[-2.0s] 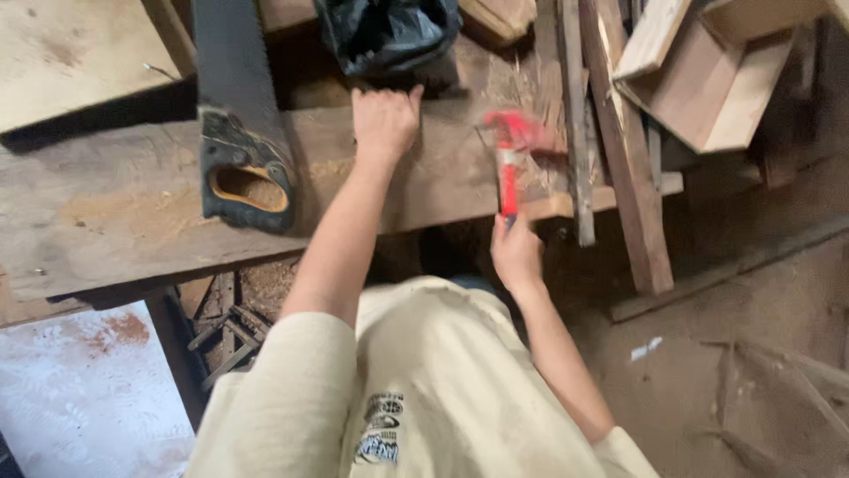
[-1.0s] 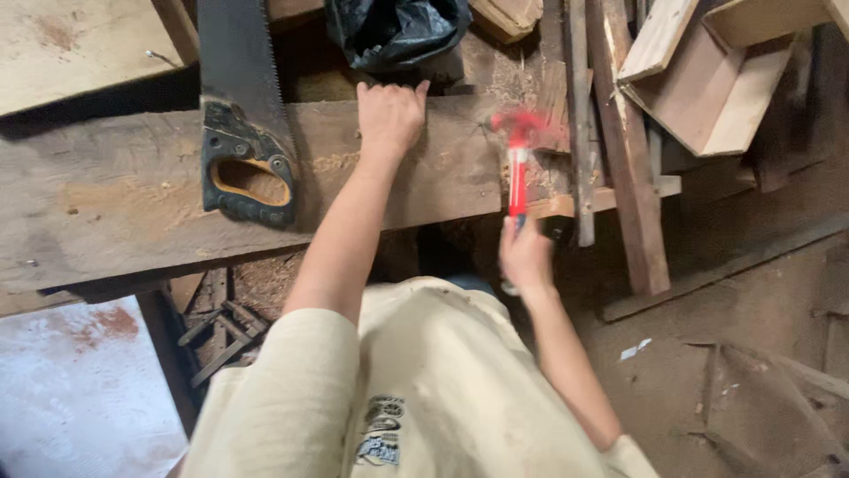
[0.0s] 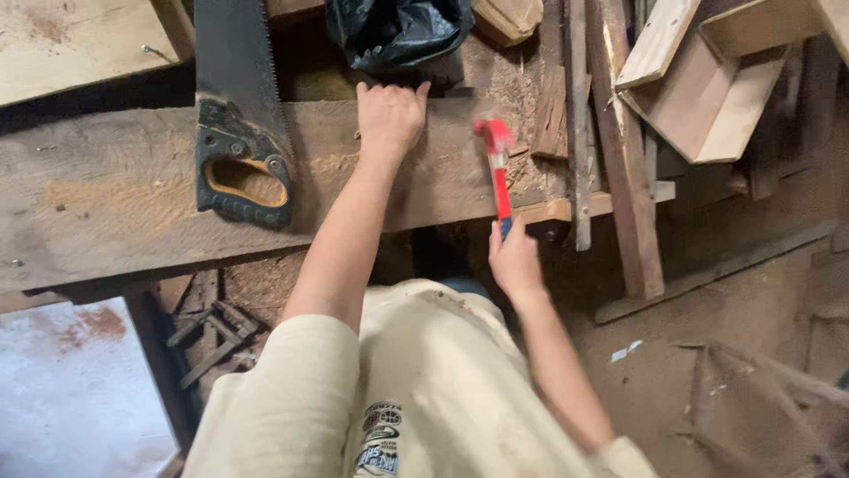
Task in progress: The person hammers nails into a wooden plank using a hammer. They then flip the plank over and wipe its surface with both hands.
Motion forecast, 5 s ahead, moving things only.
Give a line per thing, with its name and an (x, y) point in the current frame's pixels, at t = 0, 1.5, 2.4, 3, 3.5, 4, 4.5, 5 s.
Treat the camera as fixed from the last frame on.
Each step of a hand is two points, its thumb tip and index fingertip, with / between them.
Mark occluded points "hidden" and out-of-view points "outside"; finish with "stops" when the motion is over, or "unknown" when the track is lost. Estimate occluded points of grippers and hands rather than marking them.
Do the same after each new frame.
red claw hammer: (500, 186) (653, 161) (576, 151) (520, 174) (652, 159) (519, 180) (570, 164) (787, 297)
right hand: (501, 220)/(511, 223) (608, 247)/(626, 214) (560, 209)/(556, 207) (511, 218)/(520, 224) (608, 210)/(591, 214) (508, 215)/(517, 216) (540, 213)/(532, 216) (570, 213)/(571, 203)

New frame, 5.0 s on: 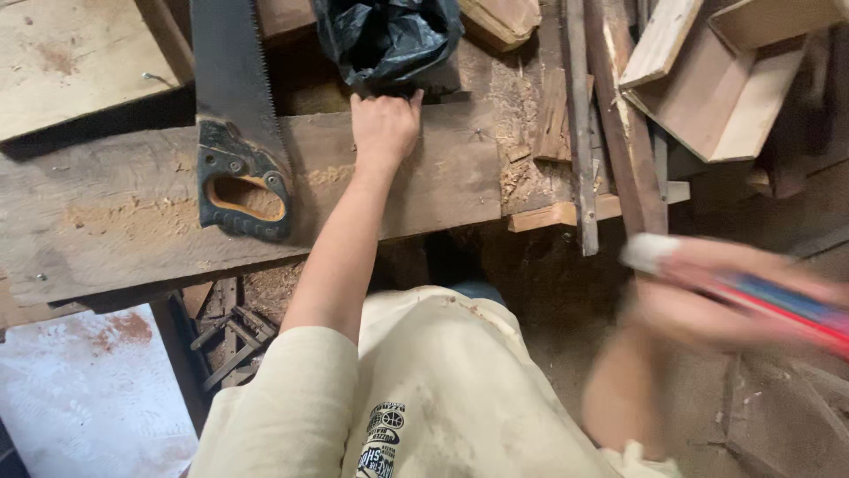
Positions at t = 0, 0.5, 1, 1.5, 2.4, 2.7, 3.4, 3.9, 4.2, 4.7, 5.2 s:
red claw hammer: (789, 308) (530, 179) (782, 287) (529, 170) (526, 193) (568, 150) (525, 166) (498, 178) (497, 179) (523, 164) (750, 266)
right hand: (568, 223)/(570, 211) (519, 221)/(521, 226) (687, 267)/(688, 227) (520, 212)/(523, 218) (517, 226)/(521, 228) (553, 209)/(545, 227) (513, 208)/(515, 210) (495, 218)/(494, 228) (495, 221)/(493, 233) (516, 211)/(510, 217) (661, 284)/(633, 237)

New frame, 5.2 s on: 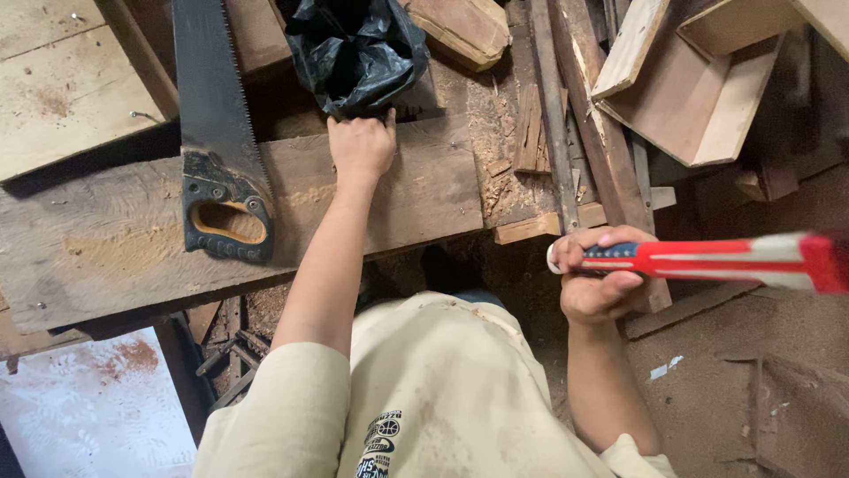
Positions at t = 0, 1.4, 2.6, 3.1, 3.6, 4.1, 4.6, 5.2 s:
red claw hammer: (716, 260) (481, 200) (765, 281) (486, 200) (719, 188) (511, 199) (647, 171) (503, 186)
right hand: (633, 283)/(607, 240) (476, 243)/(473, 251) (694, 302)/(666, 252) (490, 241)/(495, 241) (685, 237)/(644, 216) (507, 239)/(509, 243) (600, 236)/(581, 223) (498, 228)/(500, 231)

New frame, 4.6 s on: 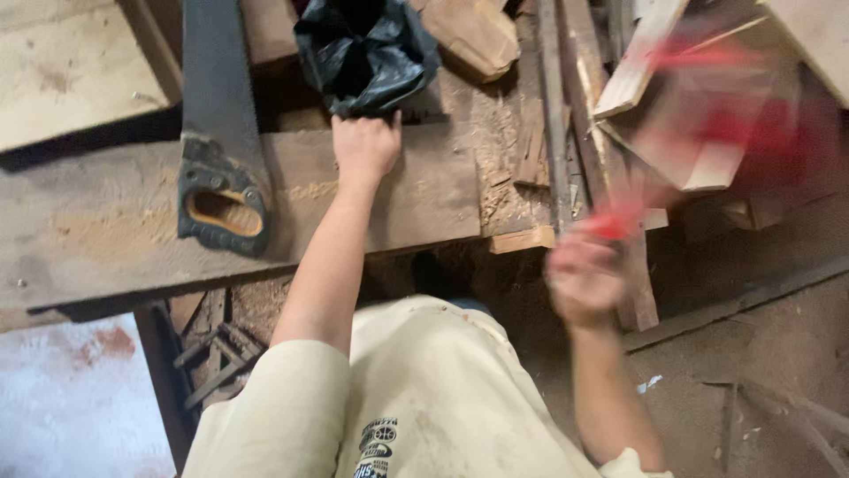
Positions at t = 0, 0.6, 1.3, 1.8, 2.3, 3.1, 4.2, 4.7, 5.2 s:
red claw hammer: (643, 193) (501, 197) (486, 209) (618, 173) (497, 197) (482, 196) (479, 193) (696, 203) (478, 195)
right hand: (595, 253)/(577, 239) (494, 238)/(496, 241) (483, 237)/(493, 242) (577, 229)/(565, 222) (495, 235)/(504, 239) (474, 230)/(486, 239) (485, 231)/(493, 236) (643, 244)/(603, 230) (481, 237)/(489, 245)

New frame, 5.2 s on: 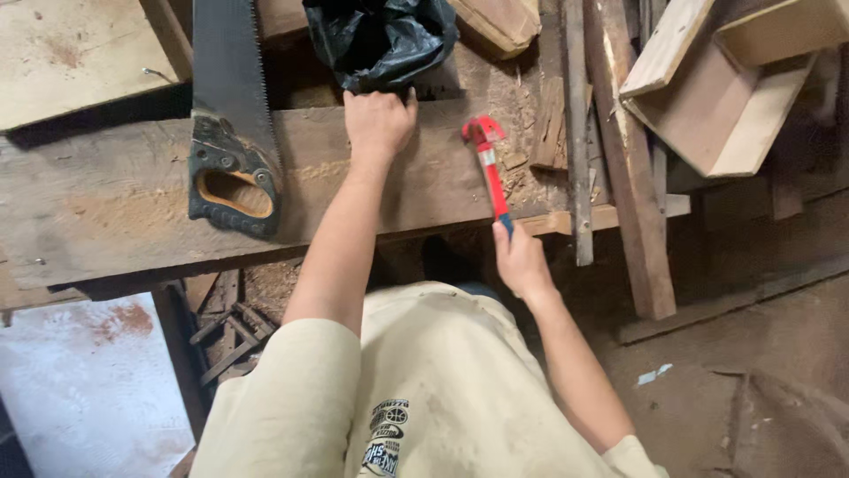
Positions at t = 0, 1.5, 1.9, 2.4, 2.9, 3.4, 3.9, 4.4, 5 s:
red claw hammer: (494, 185) (554, 105) (509, 96) (494, 95) (527, 76) stops
hand saw with black and orange handle: (232, 112) (232, 112) (232, 112) (157, 106) (166, 90) (165, 74) (262, 23) outside outside
wide wooden plank with end battens: (244, 189) (244, 189) (244, 189) (244, 189) (244, 189) (244, 189) (244, 189) (244, 189) (262, 177)
left hand: (411, 90)/(390, 115) (406, 92)/(385, 115) (386, 136)/(376, 133) (203, 245)/(150, 247) (193, 226)/(163, 204) (193, 217)/(199, 202) (335, 179)/(333, 156) (347, 187)/(349, 182) (214, 244)/(231, 242)
right hand: (496, 229)/(503, 237) (579, 155)/(591, 149) (549, 129)/(557, 109) (489, 136)/(499, 116) (249, 221)/(270, 203) (256, 204)/(262, 203) (382, 157)/(382, 129) outside (374, 88)/(368, 71)

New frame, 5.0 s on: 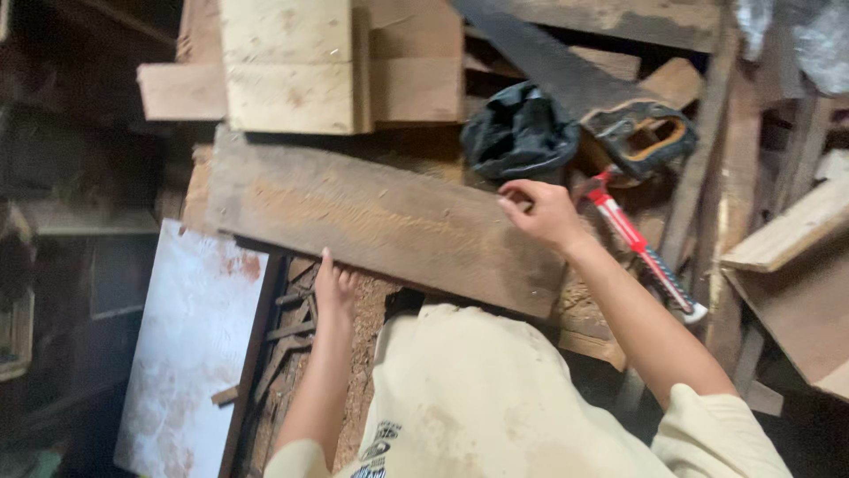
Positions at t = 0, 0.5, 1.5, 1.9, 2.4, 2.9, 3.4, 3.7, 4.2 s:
wide wooden plank with end battens: (387, 223) (399, 231) (351, 229) (329, 222) (337, 221) (336, 202) (325, 230) (334, 194) (324, 202)
left hand: (326, 254)/(337, 257) (324, 243)/(344, 250) (293, 248)/(311, 241) (256, 242)/(255, 237) (269, 216)/(249, 181) (269, 200)/(249, 166) (264, 238)/(263, 209) (275, 193)/(253, 156) (146, 174)/(142, 161)
right hand: (505, 200)/(506, 186) (408, 182)/(435, 181) (348, 222)/(391, 214) (343, 223)/(385, 205) (392, 221)/(388, 219) (371, 207)/(376, 202) (364, 265)/(348, 237) (371, 222)/(368, 190) (343, 223)/(366, 191)

